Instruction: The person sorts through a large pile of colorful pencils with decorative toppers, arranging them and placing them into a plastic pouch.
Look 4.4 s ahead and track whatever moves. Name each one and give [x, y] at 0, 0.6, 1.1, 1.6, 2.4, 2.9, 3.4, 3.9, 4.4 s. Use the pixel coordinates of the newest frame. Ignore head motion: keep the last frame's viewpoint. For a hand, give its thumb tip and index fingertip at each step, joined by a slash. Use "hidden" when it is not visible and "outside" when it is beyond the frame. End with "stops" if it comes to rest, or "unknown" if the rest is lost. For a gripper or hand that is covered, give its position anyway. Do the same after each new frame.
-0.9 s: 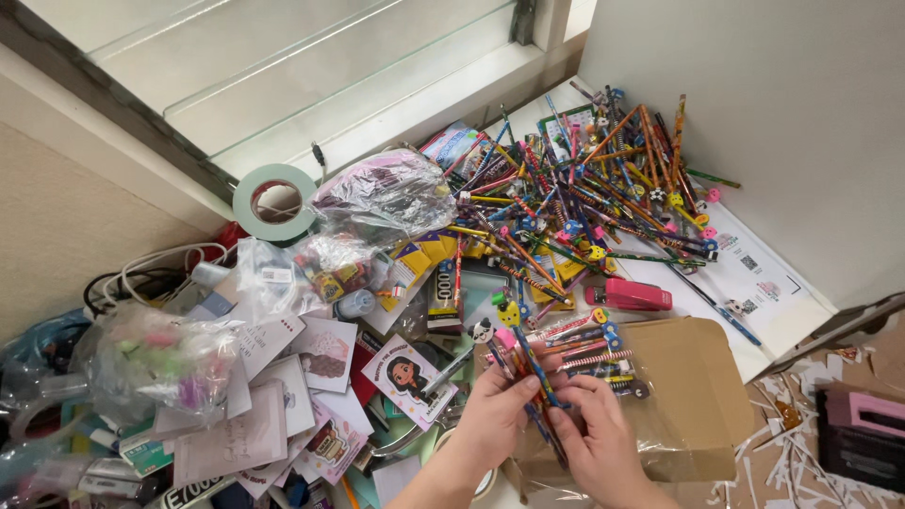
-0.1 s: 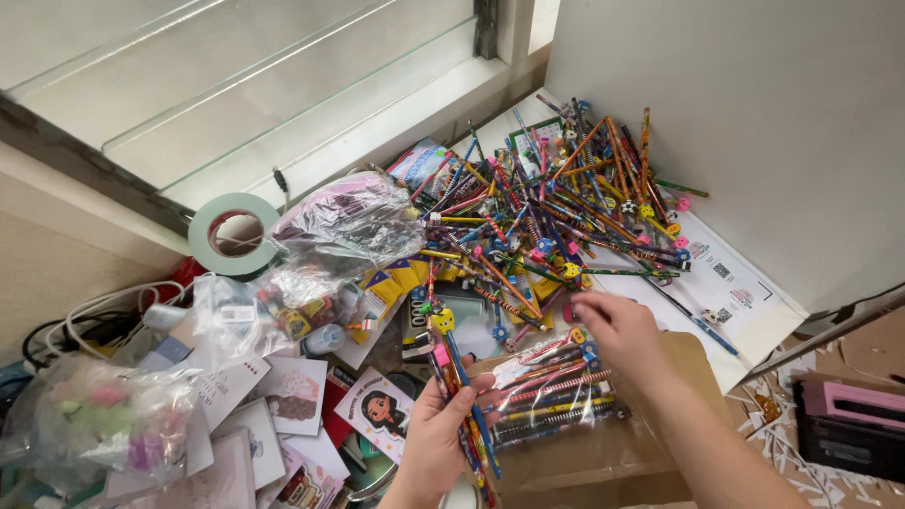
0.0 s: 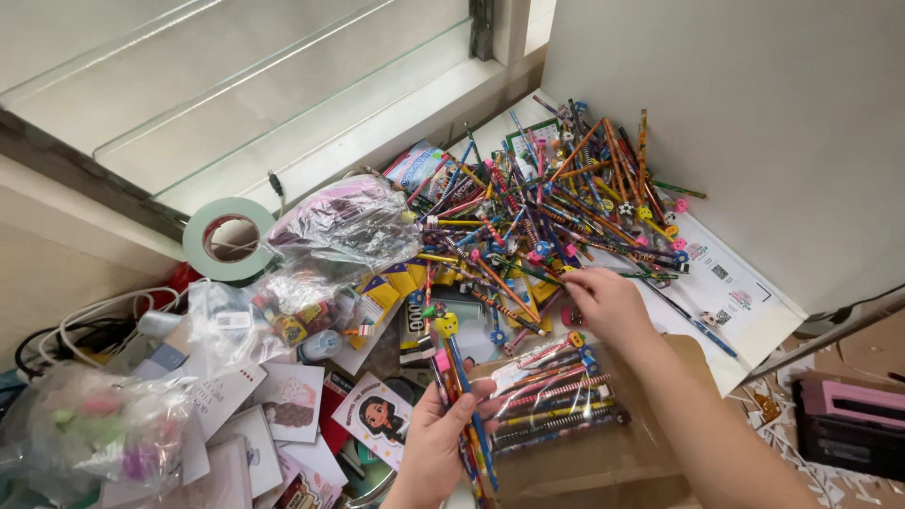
bunch of colorful pencils with toppers: [462, 403] [451, 403] [460, 413] [476, 421] [500, 395] [477, 387] [425, 395] [421, 401] [404, 421]
red pencil with white topper: hidden [561, 255] [603, 269] [552, 389] [514, 394] [496, 385] [442, 388] [430, 392] [410, 406]
dark pencil with yellow-orange topper: hidden hidden hidden hidden hidden hidden [471, 258] [505, 270] [538, 291]
left hand: [470, 394]/[471, 370] [458, 393]/[459, 366] [468, 404]/[468, 373] [491, 411]/[491, 379] [514, 420]/[517, 403] [498, 410]/[501, 394] [445, 400]/[446, 389] [437, 402]/[437, 380] [418, 409]/[414, 384]
right hand: [570, 286]/[563, 280] [561, 262]/[557, 264] [609, 268]/[599, 265] [552, 388]/[534, 387] [535, 367]/[531, 344] [511, 286]/[503, 301] [473, 283]/[482, 284] [531, 295]/[527, 295] [564, 323]/[555, 302]

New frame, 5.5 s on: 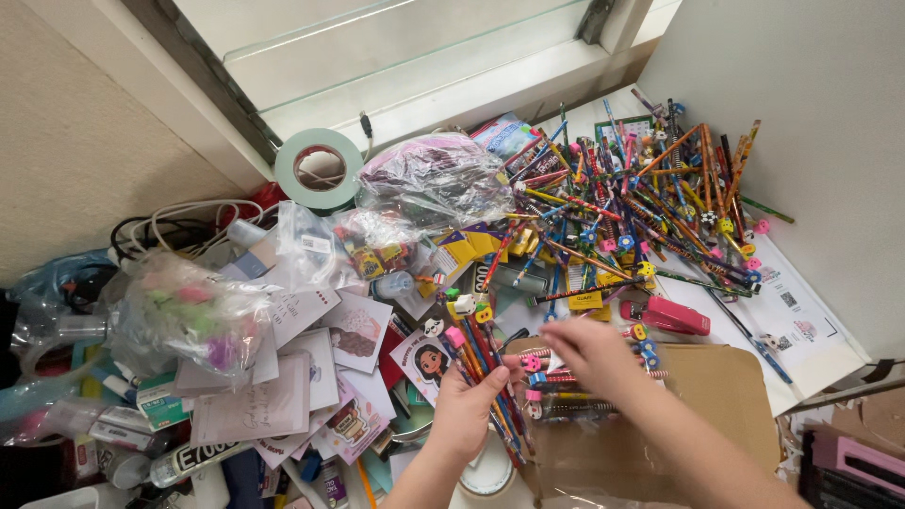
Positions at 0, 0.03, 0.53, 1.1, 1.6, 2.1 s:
bunch of colorful pencils with toppers: [488, 379] [488, 379] [484, 377] [502, 374] [547, 360] [555, 348]
red pencil with white topper: [488, 368] [488, 368] [484, 370] [507, 361] [560, 356] [562, 348]
dark pencil with yellow-orange topper: [501, 372] [500, 372] [494, 366] [518, 370] [572, 364] [571, 353]
blue pencil with round blue topper: [556, 286] [556, 286] [559, 274] [577, 388] [589, 375] [594, 341]
left hand: [505, 369]/[511, 360] [504, 369]/[509, 359] [506, 372]/[505, 361] [531, 365]/[538, 366] [587, 392]/[580, 371] [587, 377]/[578, 372]
right hand: [548, 341]/[539, 335] [551, 330]/[545, 322] [552, 311]/[550, 310] [575, 347]/[580, 306] [596, 327]/[591, 304] [620, 287]/[606, 298]

